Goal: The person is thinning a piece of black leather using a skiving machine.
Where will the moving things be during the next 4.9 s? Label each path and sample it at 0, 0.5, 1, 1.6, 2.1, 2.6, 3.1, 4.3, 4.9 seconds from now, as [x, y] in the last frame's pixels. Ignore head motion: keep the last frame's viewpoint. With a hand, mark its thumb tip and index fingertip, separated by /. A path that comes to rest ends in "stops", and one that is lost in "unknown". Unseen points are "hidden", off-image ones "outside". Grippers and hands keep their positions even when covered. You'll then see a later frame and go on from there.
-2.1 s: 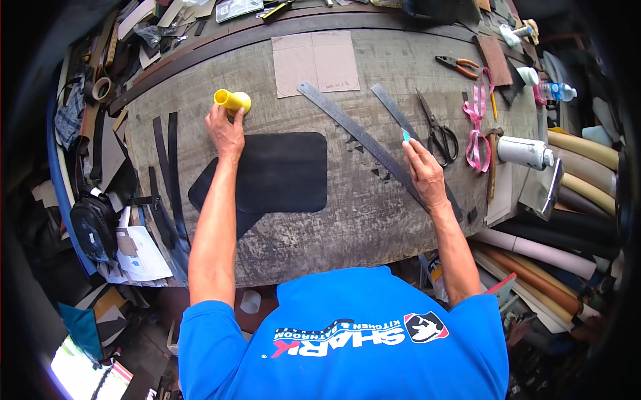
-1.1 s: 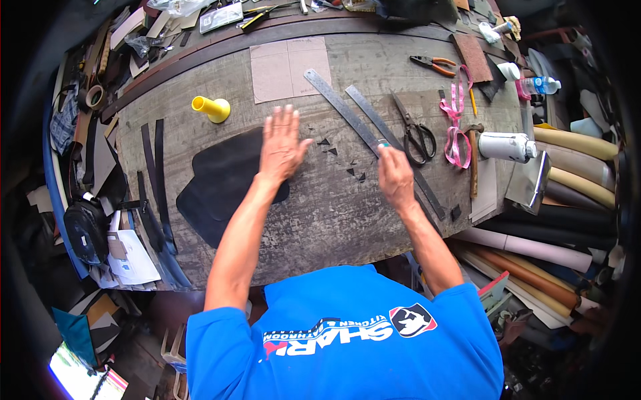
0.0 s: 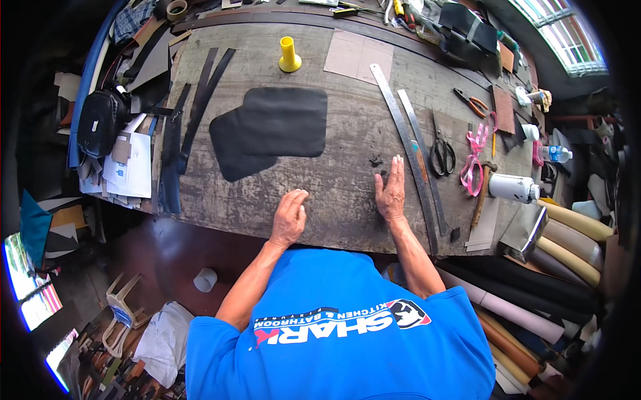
bunch of small black leather scraps: [379, 167] [373, 177] [379, 171] [361, 193] [333, 227] [310, 260] [325, 250] [311, 248] [290, 265]
left hand: [302, 208]/[308, 194] [310, 230]/[307, 218] [319, 216]/[316, 205] [350, 174]/[363, 178] [330, 209]/[337, 220] [306, 245]/[318, 248] [318, 234]/[329, 231] [306, 232]/[318, 226] [306, 235]/[316, 232]
right hand: [379, 175]/[396, 158] [369, 137]/[369, 125] [396, 161]/[383, 151] [365, 181]/[361, 175] [371, 183]/[390, 158] [362, 161]/[374, 134] [348, 152]/[356, 124] [322, 249]/[312, 223] [321, 273]/[304, 250]

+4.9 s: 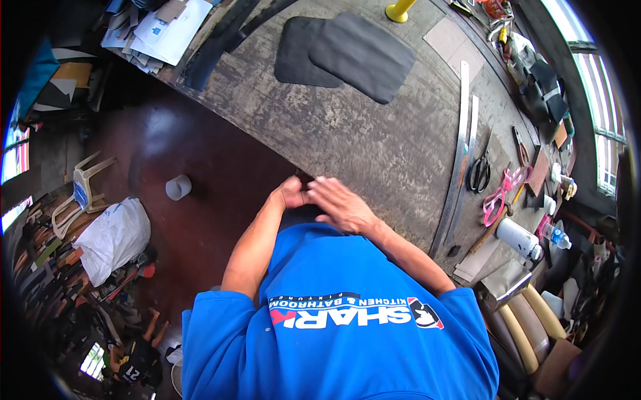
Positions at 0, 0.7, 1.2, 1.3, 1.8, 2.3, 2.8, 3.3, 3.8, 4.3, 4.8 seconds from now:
bunch of small black leather scraps: [292, 197] [260, 201] [192, 214] [180, 217] [148, 223] hidden hidden hidden hidden hidden hidden
left hand: [316, 178]/[326, 180] [256, 184]/[261, 196] [143, 226]/[128, 217] [139, 224]/[126, 218] [172, 280]/[173, 279] [205, 289]/[206, 287] [162, 280]/[163, 282] [145, 214]/[146, 216] [218, 127]/[227, 125] [341, 29]/[335, 34] [327, 52]/[324, 50]
right hand: [320, 221]/[315, 189] [302, 184]/[298, 188] [123, 216]/[123, 228] [128, 212]/[127, 222] [142, 218]/[143, 225] [85, 248]/[94, 247] [172, 211]/[175, 211] [245, 271]/[248, 270] [246, 260]/[247, 260] [301, 252]/[300, 250] [402, 228]/[401, 225]

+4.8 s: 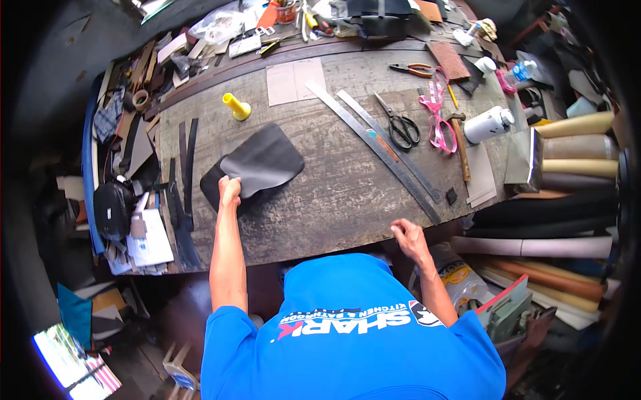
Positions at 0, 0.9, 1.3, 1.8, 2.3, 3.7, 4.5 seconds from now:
large black leather piece: [263, 160] [325, 200] [327, 201] [327, 202] [317, 198] [305, 206] [306, 205]
small black leather piece: [215, 186] [236, 186] [238, 178] [228, 159] stops
small black square pad: [451, 196] [451, 196] [451, 196] [451, 196] [451, 196] [453, 194] [339, 210]
left hand: [243, 176]/[241, 175] [232, 196]/[217, 203] [232, 183]/[232, 183] [235, 176]/[236, 178] [273, 213]/[273, 212] [280, 218]/[273, 223] [278, 214]/[279, 220]
right hand: [394, 229]/[394, 226] [360, 197]/[368, 186] [363, 193]/[369, 193] [364, 192]/[371, 193] [346, 179]/[353, 174] [453, 197]/[457, 188] [353, 214]/[352, 204]

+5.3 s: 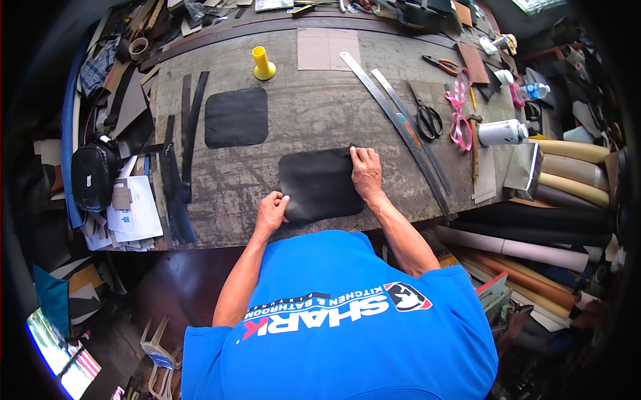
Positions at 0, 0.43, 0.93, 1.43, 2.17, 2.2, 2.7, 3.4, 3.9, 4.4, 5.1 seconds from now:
small black square pad: [353, 149] [350, 147] [346, 147] [273, 182] [273, 215] [274, 219] [287, 234] [344, 216] [363, 203] [339, 216] [363, 181]
left hand: [288, 196]/[287, 200] [289, 197]/[288, 201] [292, 196]/[291, 200] [294, 211]/[294, 212] [284, 213]/[286, 212] [280, 214]/[282, 213] [256, 207]/[259, 205] [283, 193]/[288, 188] [282, 192]/[283, 185] [279, 187]/[278, 180] [296, 185]/[294, 180]
right hand: [353, 162]/[351, 147] [345, 162]/[345, 149] [348, 155]/[349, 146] [296, 186]/[287, 172] [298, 216]/[288, 204] [298, 214]/[289, 203] [307, 234]/[297, 222] [348, 220]/[347, 208] [362, 207]/[361, 195] [342, 223]/[340, 209] [359, 189]/[358, 177]

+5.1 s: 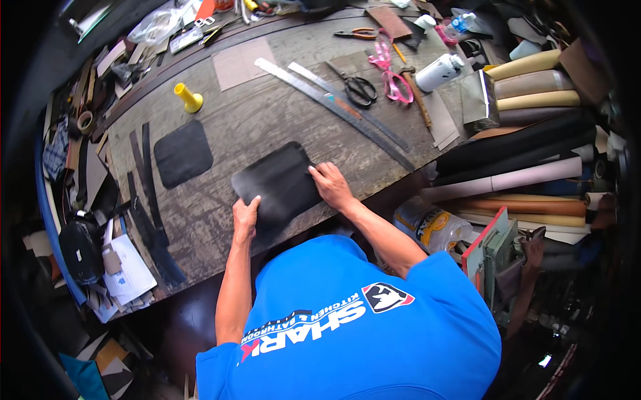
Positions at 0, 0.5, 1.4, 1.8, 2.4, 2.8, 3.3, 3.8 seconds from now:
large black leather piece: [277, 186] [272, 197] [290, 350] [307, 385] outside outside outside outside
small black square pad: [311, 167] [409, 122] hidden hidden hidden hidden hidden hidden
left hand: [259, 196]/[257, 192] [257, 221]/[259, 221] [295, 343]/[292, 338] [310, 367]/[308, 364] outside/[337, 399] outside outside outside
right hand: [318, 179]/[313, 168] [406, 125]/[406, 118] [265, 317]/[266, 317] [278, 376]/[279, 375] outside outside outside outside

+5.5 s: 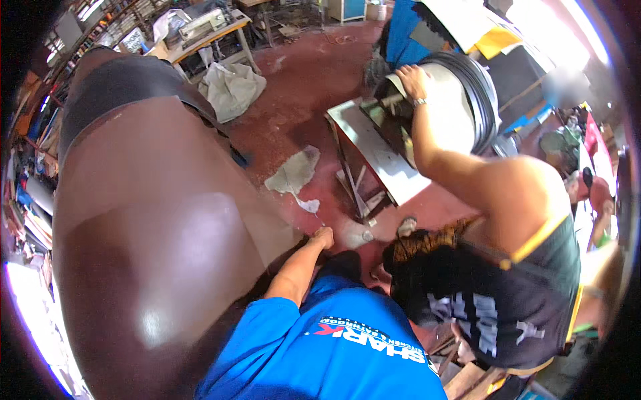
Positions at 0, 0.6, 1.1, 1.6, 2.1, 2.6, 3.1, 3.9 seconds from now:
large black leather piece: hidden hidden hidden hidden [337, 41] [327, 2] outside outside
left hand: [329, 242]/[329, 238] [317, 176]/[314, 178] [290, 138]/[288, 141] [287, 93]/[286, 95] [334, 27]/[336, 26] [322, 1]/[323, 1] outside outside
right hand: [428, 344]/[428, 339] [433, 89]/[430, 86] [459, 96]/[445, 88] [408, 119]/[404, 119] [361, 51]/[363, 51] [332, 1]/[331, 2] outside outside

